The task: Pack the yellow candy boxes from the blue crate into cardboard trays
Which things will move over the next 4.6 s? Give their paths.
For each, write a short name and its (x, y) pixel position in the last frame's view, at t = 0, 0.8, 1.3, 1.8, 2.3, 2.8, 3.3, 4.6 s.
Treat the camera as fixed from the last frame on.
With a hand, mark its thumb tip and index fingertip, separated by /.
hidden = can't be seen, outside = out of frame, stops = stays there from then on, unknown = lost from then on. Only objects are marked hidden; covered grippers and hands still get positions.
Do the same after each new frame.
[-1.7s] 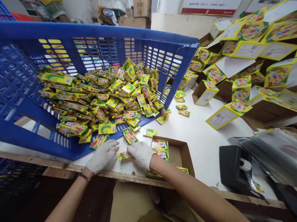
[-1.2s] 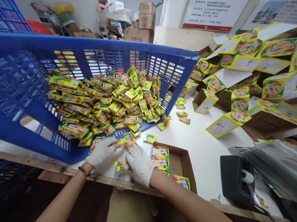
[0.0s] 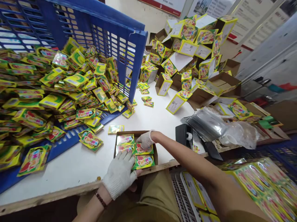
yellow candy box: (90, 140) (91, 142) (112, 141) (88, 159) (83, 153) (82, 167) (84, 158) (156, 127)
yellow candy box: (35, 160) (35, 160) (35, 160) (35, 160) (56, 156) hidden hidden hidden
left hand: (138, 169)/(135, 159) (98, 148)/(90, 136) (93, 138)/(78, 137) (77, 156)/(81, 152) (58, 163)/(40, 157) (68, 172)/(64, 156) (68, 159)/(71, 148) (137, 151)/(137, 144)
right hand: (142, 151)/(139, 147) (135, 145)/(132, 141) (111, 143)/(109, 139) (91, 157)/(88, 155) (81, 154)/(81, 152) (84, 172)/(82, 162) (86, 163)/(87, 148) (156, 126)/(155, 126)

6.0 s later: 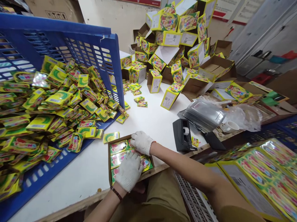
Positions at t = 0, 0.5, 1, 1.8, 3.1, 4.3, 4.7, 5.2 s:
open cardboard tray: (130, 160) (130, 158) (130, 159) (131, 158) (129, 158) (128, 154) (126, 158) (125, 157)
yellow candy box: hidden (152, 145) (136, 141) hidden hidden hidden hidden hidden
yellow candy box: hidden hidden hidden hidden (141, 140) (138, 137) (138, 141) (134, 141)
left hand: (141, 161)/(140, 161) (145, 150)/(143, 142) (140, 164)/(139, 162) (143, 152)/(144, 142) (138, 145)/(136, 143) (133, 144)/(132, 143) (132, 148)/(134, 144) (129, 145)/(131, 144)
right hand: (134, 147)/(133, 144) (153, 150)/(151, 143) (141, 142)/(137, 138) (144, 134)/(139, 132) (145, 144)/(144, 139) (144, 141)/(141, 133) (145, 152)/(143, 145) (141, 144)/(138, 137)

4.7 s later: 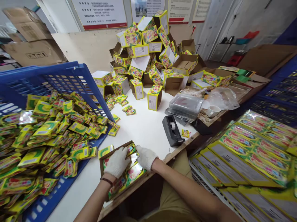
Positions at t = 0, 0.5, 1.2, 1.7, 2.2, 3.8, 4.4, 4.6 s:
yellow candy box: (131, 149) (127, 150) (117, 160) (119, 157) (122, 167) (127, 165) stops
left hand: (126, 157)/(127, 153) (122, 156)/(125, 155) (121, 164)/(121, 166) (122, 162)/(113, 152) (127, 169)/(119, 158) (124, 173)/(124, 161) (126, 173)/(125, 162) (127, 172)/(125, 161)
right hand: (138, 157)/(136, 151) (134, 151)/(129, 145) (130, 151)/(131, 151) (128, 154)/(128, 156) (121, 160)/(118, 156) (124, 172)/(123, 160) (128, 169)/(124, 156) (128, 170)/(124, 157)

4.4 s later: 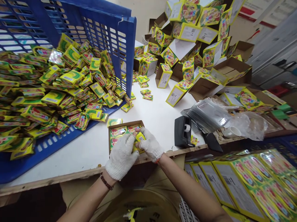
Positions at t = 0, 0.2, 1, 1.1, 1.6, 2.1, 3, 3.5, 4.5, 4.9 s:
open cardboard tray: (128, 139) (128, 139) (128, 139) (128, 139) (128, 139) (128, 139) (128, 139) (128, 139) (129, 141) (131, 145)
left hand: (133, 147)/(136, 138) (134, 147)/(136, 137) (137, 148)/(137, 139) (138, 148)/(138, 139) (136, 147)/(138, 136) (135, 147)/(140, 133) (132, 149)/(139, 138) (134, 140)/(138, 142) (143, 139)/(142, 129) (129, 126)/(132, 123)
right hand: (137, 145)/(136, 132) (138, 146)/(136, 133) (137, 137)/(140, 128) (138, 135)/(140, 128) (139, 141)/(138, 132) (139, 137)/(136, 133) (141, 145)/(137, 148) (142, 142)/(135, 138) (143, 127)/(139, 127) (147, 133)/(143, 130)

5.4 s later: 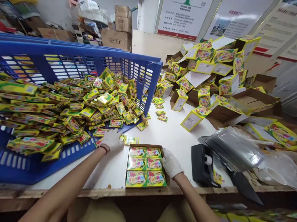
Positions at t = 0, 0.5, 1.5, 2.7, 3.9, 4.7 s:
stack of yellow candy boxes: hidden (92, 170) (104, 173) (127, 158) (99, 170) (135, 177)
yellow candy box: hidden hidden hidden hidden (124, 147) (123, 163)
left hand: (123, 141)/(122, 134) (117, 161)/(113, 147) (100, 174)/(107, 159) (126, 157)/(124, 146) (90, 163)/(89, 157) (120, 165)/(117, 156)
right hand: (164, 158)/(159, 153) (151, 152)/(148, 144) (107, 181)/(103, 164) (127, 165)/(130, 154) (101, 169)/(102, 164) (137, 172)/(135, 172)

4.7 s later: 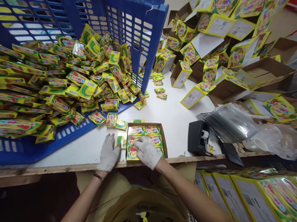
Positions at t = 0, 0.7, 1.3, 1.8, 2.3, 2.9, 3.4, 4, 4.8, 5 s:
yellow candy box: (122, 141) (120, 139) (127, 129) (129, 134) (132, 136) (134, 139) stops
yellow candy box: (111, 120) (111, 120) (111, 119) (137, 124) hidden hidden hidden hidden hidden hidden
yellow candy box: (97, 118) (97, 118) (97, 118) (97, 118) (97, 118) (94, 119) (133, 122) (134, 128) (134, 130) hidden
yellow candy box: hidden hidden hidden hidden (118, 124) (118, 124) (120, 125) (120, 121) (121, 124) (130, 121)
left hand: (119, 143)/(115, 135) (119, 145)/(114, 136) (109, 126)/(112, 122) (118, 130)/(120, 121) (129, 136)/(128, 128) (95, 124)/(101, 117) (120, 124)/(123, 115) (120, 124)/(123, 124) (123, 128)/(125, 123) (127, 127)/(133, 123)
right hand: (135, 148)/(134, 148) (134, 136)/(130, 132) (133, 130)/(132, 127) (139, 125)/(140, 125) (134, 136)/(132, 138) (134, 134)/(132, 129) (134, 122)/(135, 119) (138, 125)/(139, 127) (144, 127)/(143, 126) (140, 125)/(139, 122)

